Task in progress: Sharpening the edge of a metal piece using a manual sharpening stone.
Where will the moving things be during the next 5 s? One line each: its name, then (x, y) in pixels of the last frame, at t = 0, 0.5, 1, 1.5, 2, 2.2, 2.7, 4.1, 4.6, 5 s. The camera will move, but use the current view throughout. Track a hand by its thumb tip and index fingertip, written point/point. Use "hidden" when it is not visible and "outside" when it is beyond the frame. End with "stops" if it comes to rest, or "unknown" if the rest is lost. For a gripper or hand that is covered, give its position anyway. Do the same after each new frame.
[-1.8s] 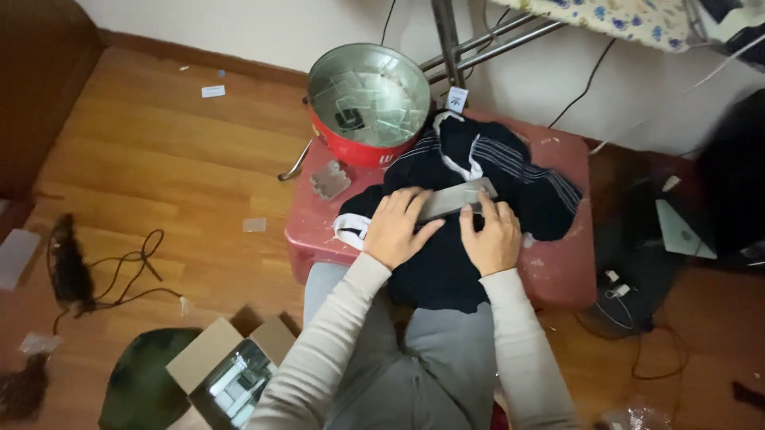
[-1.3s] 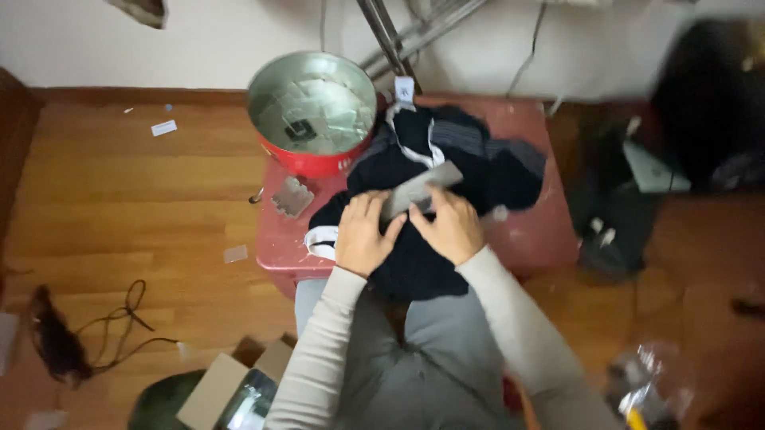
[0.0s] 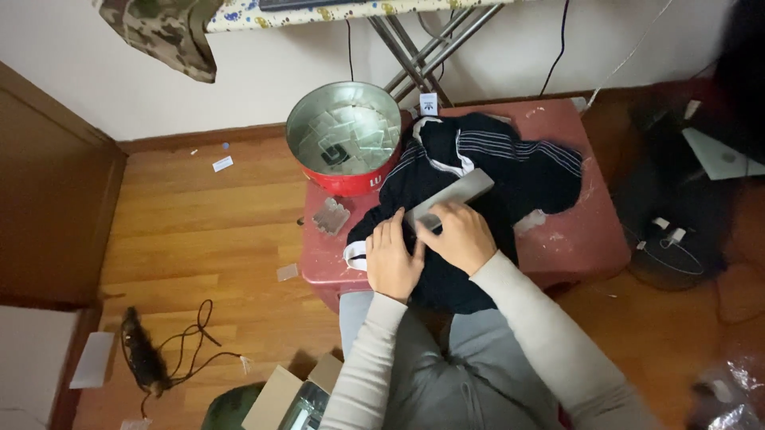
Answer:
small square glass piece: (428, 222) (430, 218) (432, 214) (437, 211) (433, 218) (428, 219) (442, 207) (436, 212) (424, 221) (437, 212)
right hand: (414, 224)/(431, 214) (418, 226)/(431, 211) (421, 218)/(436, 208) (421, 214)/(439, 206) (417, 223)/(433, 214) (413, 224)/(429, 214) (428, 211)/(447, 204) (421, 219)/(441, 208) (411, 230)/(429, 217) (422, 218)/(441, 209)

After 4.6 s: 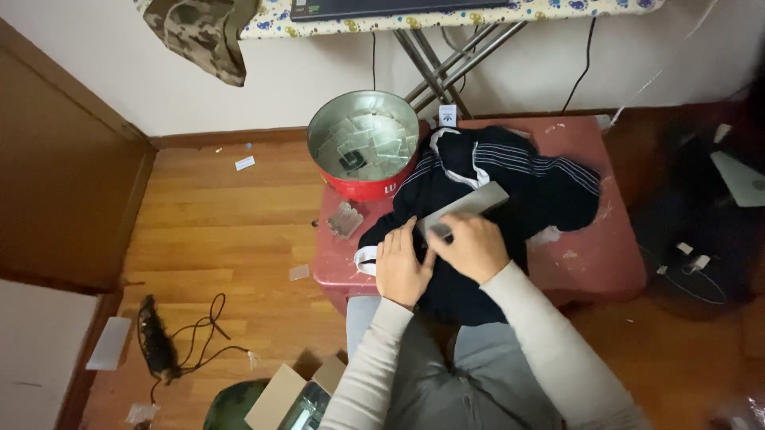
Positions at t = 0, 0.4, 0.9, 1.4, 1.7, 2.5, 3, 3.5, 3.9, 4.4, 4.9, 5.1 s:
small square glass piece: (440, 229) (453, 221) (442, 227) (459, 218) (455, 219) (432, 235) (433, 220) (431, 222) (430, 223) (436, 231) (441, 234) (440, 227)
right hand: (426, 237)/(445, 226) (438, 226)/(458, 218) (428, 232)/(445, 222) (442, 223)/(461, 214) (438, 223)/(456, 213) (418, 236)/(438, 228) (419, 223)/(440, 218) (417, 223)/(438, 219) (419, 225)/(439, 219) (420, 234)/(442, 229) (427, 237)/(447, 231) (427, 230)/(447, 223)

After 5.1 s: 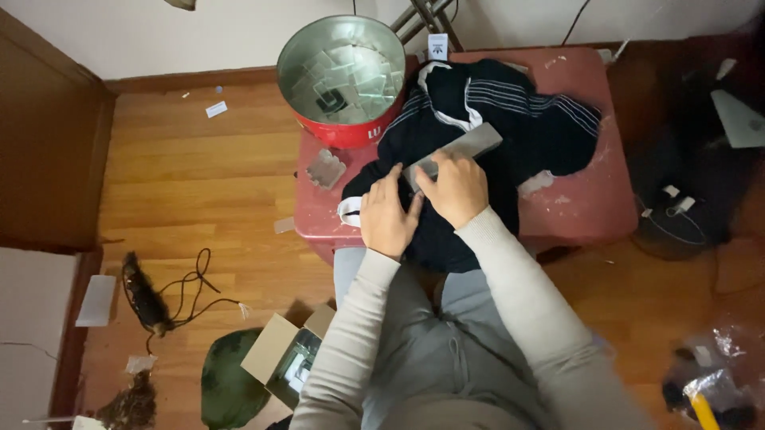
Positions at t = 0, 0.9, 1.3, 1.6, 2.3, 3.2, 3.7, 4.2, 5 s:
small square glass piece: (427, 168) (477, 159) (465, 193) (478, 206) (469, 267) (472, 271) (473, 261) (481, 258) (493, 244)
left hand: (423, 197)/(400, 164) (422, 200)/(399, 168) (422, 193)/(400, 165) (418, 190)/(392, 166) (426, 238)/(426, 232) (413, 263)/(410, 272) (424, 261)/(408, 242) (411, 252)/(411, 239) (415, 260)/(404, 243)
right hand: (413, 172)/(435, 163) (469, 158)/(465, 163) (452, 197)/(470, 184) (466, 209)/(481, 197) (456, 275)/(462, 257) (464, 270)/(468, 254) (467, 262)/(470, 250) (491, 257)/(474, 251) (500, 244)/(488, 248)

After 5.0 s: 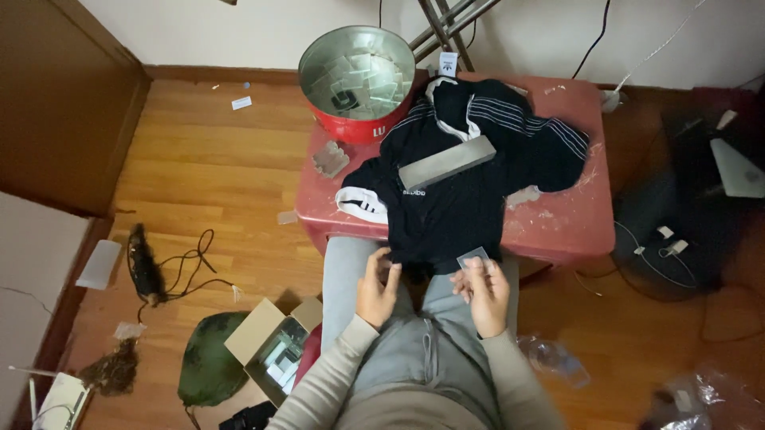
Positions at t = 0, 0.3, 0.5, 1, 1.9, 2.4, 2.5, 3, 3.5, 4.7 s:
small square glass piece: (472, 260) (453, 257) (430, 256) (423, 261) (430, 258) (451, 258) (443, 259) (428, 267) (416, 274) (422, 269)
left hand: (397, 267)/(389, 250) (418, 271)/(407, 262) (410, 269)/(410, 280) (412, 279)/(412, 276) (421, 283)/(417, 285) (406, 271)/(411, 265) (411, 276)/(416, 267) (421, 281)/(419, 280) (407, 269)/(404, 273) (398, 261)/(393, 252)
right hand: (478, 261)/(467, 264) (445, 263)/(450, 263) (436, 254)/(428, 261) (425, 256)/(424, 270) (433, 257)/(431, 255) (461, 245)/(453, 275) (452, 246)/(449, 273) (429, 256)/(430, 281) (415, 263)/(424, 282) (429, 259)/(424, 282)

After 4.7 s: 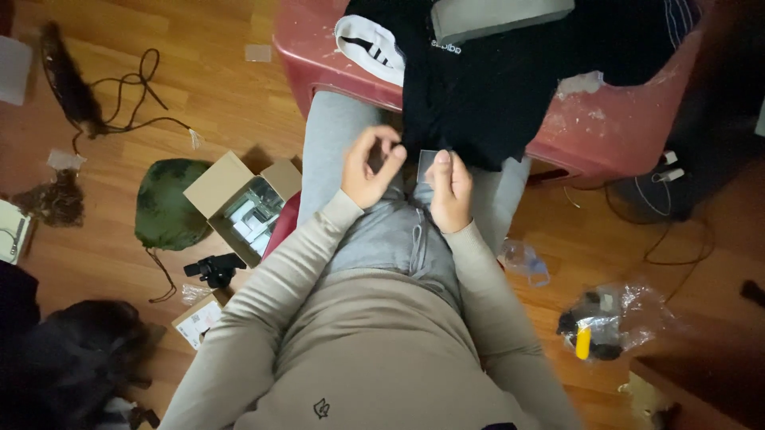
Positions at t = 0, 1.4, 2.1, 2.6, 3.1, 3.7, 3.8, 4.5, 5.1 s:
left hand: (404, 150)/(398, 137) (426, 181)/(416, 175) (419, 171)/(415, 178) (424, 187)/(417, 175) (410, 158)/(413, 170) (414, 164)/(417, 173) (412, 161)/(417, 170) (413, 164)/(424, 151) (418, 172)/(422, 157)
right hand: (443, 154)/(429, 181) (440, 148)/(435, 177) (433, 147)/(419, 180) (428, 145)/(416, 172) (434, 146)/(421, 182) (435, 150)/(427, 181) (437, 149)/(427, 181) (441, 155)/(430, 160) (438, 162)/(428, 163)

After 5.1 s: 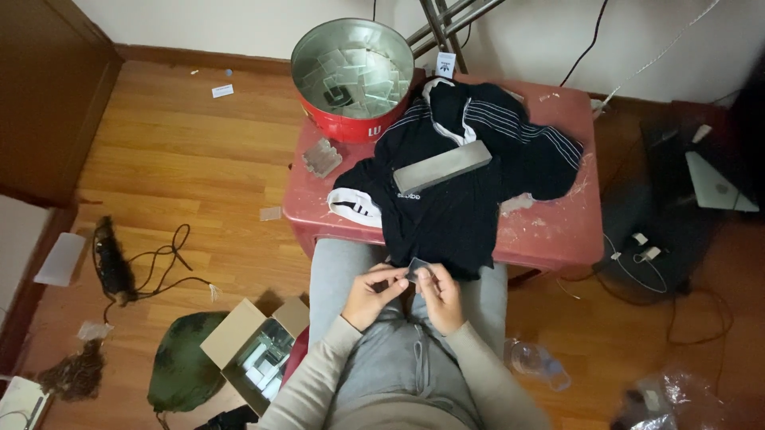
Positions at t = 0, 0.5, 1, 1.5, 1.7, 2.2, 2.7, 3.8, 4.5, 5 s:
small square glass piece: (418, 270) (415, 277) (413, 284) (426, 274) (465, 222) (426, 200) (426, 193) (428, 189) (424, 188) (423, 185)
gray rectangular sharpening stone: (442, 166) (442, 166) (442, 166) (442, 166) (442, 166) (449, 175) (454, 174) stops
left hand: (407, 284)/(408, 271) (403, 278)/(406, 267) (402, 283)/(407, 272) (419, 280)/(420, 262) (427, 233)/(415, 202) (417, 211)/(400, 161) (416, 209)/(402, 162) (417, 209)/(408, 168) stops
right hand: (422, 273)/(415, 275) (412, 283)/(423, 260) (399, 293)/(414, 261) (419, 280)/(435, 250) (454, 230)/(473, 203) (410, 206)/(430, 193) (413, 197)/(431, 188) (412, 192)/(434, 186) stops

